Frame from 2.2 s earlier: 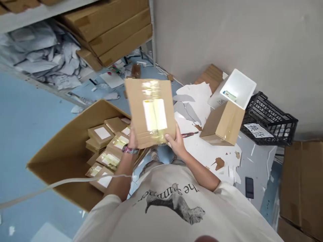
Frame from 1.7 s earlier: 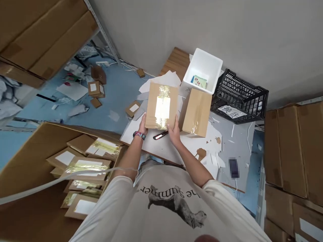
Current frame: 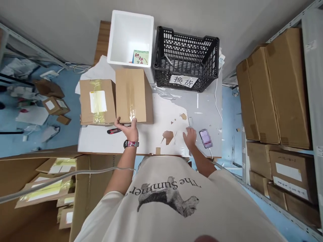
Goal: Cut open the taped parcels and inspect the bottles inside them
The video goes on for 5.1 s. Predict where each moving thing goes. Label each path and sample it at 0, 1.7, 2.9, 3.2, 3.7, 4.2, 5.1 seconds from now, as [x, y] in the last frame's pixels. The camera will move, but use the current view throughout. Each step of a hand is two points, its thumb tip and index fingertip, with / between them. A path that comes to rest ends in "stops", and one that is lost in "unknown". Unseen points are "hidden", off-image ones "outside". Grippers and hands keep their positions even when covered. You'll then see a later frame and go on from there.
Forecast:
long plain taped cardboard box: [133, 96] [173, 120] [160, 121] [162, 126] [165, 129] [153, 135] [158, 128]
left hand: [134, 118]/[118, 116] [150, 132]/[148, 107] unknown

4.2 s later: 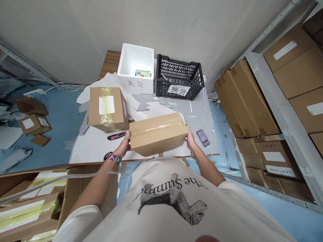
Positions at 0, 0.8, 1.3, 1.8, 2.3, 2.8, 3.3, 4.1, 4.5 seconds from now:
long plain taped cardboard box: [158, 134] [164, 124] [166, 129] [170, 128] [162, 129] [164, 129] [164, 130] stops
red and black utility knife: [117, 136] [117, 136] [117, 136] [124, 135] [117, 130] [158, 129] [141, 129] [142, 129] [148, 129]
left hand: [127, 130]/[136, 135] [144, 138]/[139, 126] [142, 142]/[143, 135] [126, 139]/[125, 136] [123, 130]/[124, 128] [145, 136]/[138, 117] [145, 139]/[146, 121] [147, 138]/[146, 122] [149, 137]/[144, 123]
right hand: [187, 126]/[180, 127] [194, 123]/[187, 124] [193, 127]/[185, 128] [194, 130]/[190, 131] [174, 129]/[173, 123] [158, 126]/[160, 126] [151, 129]/[152, 129] [154, 130]/[154, 131] [158, 131]/[158, 131]

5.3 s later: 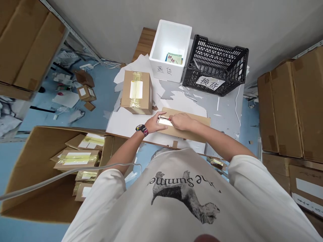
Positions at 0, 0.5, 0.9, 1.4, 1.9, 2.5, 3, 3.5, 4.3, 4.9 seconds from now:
red and black utility knife: [170, 118] [173, 120] [179, 122] [214, 130] [222, 135] [221, 136] [218, 132] [220, 133] [227, 128] [228, 129]
left hand: [167, 128]/[165, 113] [167, 128]/[164, 113] [166, 128]/[164, 113] [166, 127]/[163, 111] [164, 126]/[161, 111] [195, 125]/[197, 113] [195, 126]/[195, 115] [194, 124]/[195, 114] [198, 140]/[201, 129] [196, 142]/[200, 130]
right hand: [171, 122]/[170, 122] [178, 124]/[177, 124] [184, 125]/[182, 125] [218, 133]/[214, 133] [223, 137]/[220, 136] [216, 139]/[214, 131] [216, 135]/[211, 127] [216, 136]/[213, 128] [219, 128]/[217, 124] [214, 123]/[214, 123]

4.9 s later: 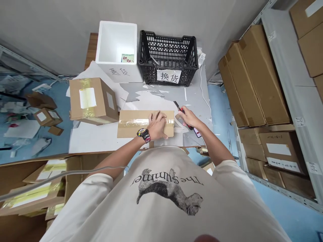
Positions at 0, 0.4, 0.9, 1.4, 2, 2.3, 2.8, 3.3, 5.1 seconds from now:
long plain taped cardboard box: [146, 124] [146, 123] [147, 123] [142, 125] [140, 128] [136, 129] [137, 127] [139, 126] [142, 126]
red and black utility knife: [185, 116] [182, 125] [199, 125] [111, 119] [107, 128] [109, 129] [97, 127] [102, 136] [87, 134]
left hand: [166, 138]/[167, 124] [165, 139]/[168, 125] [169, 130]/[166, 114] [112, 124]/[116, 121] [103, 128]/[110, 130] [103, 130]/[105, 134] [90, 130]/[102, 126] [97, 139]/[106, 131] [97, 134]/[102, 136]
right hand: [176, 114]/[178, 114] [175, 127]/[183, 130] [195, 117]/[192, 118] [132, 134]/[133, 123] [137, 139]/[137, 130] [137, 137]/[137, 132] [137, 125]/[140, 116] [136, 127]/[139, 114] [148, 129]/[146, 120]

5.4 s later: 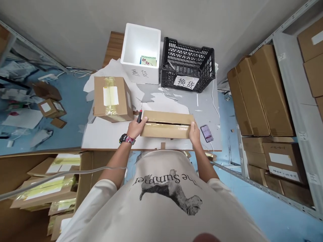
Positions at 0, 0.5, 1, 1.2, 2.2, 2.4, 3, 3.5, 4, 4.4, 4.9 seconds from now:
long plain taped cardboard box: [168, 125] [169, 113] [168, 115] stops
red and black utility knife: [140, 116] [136, 122] [144, 119] [142, 122] [122, 120] [142, 120] [164, 117] [153, 112] [154, 114] [161, 115] [170, 114]
left hand: [146, 118]/[143, 123] [148, 125]/[140, 127] [152, 124]/[145, 125] [151, 128]/[145, 128] [130, 118]/[130, 121] [150, 125]/[143, 115] [149, 122]/[148, 105] stops
right hand: [192, 123]/[192, 118] [188, 126]/[190, 118] [182, 125]/[185, 119] [183, 131]/[189, 122] [198, 119]/[194, 118] [172, 125]/[170, 119] [167, 120]/[162, 114] [159, 113]/[155, 111] [160, 115]/[155, 112] [168, 116]/[162, 114] [178, 116]/[173, 115]

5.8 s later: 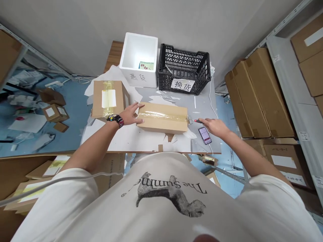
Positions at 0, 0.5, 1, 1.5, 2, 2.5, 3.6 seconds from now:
red and black utility knife: [199, 121] [206, 125] [198, 119] [198, 118] [208, 106] hidden [200, 117]
left hand: [145, 121]/[144, 105] [169, 117]/[169, 104] [169, 114]/[170, 104] [168, 113]/[170, 104] [169, 113]/[170, 105] [183, 122]/[186, 113] [184, 130]/[187, 115]
right hand: [205, 124]/[199, 120] [211, 129]/[208, 123] [202, 123]/[198, 117] [202, 124]/[197, 116] [212, 110]/[208, 104] unknown

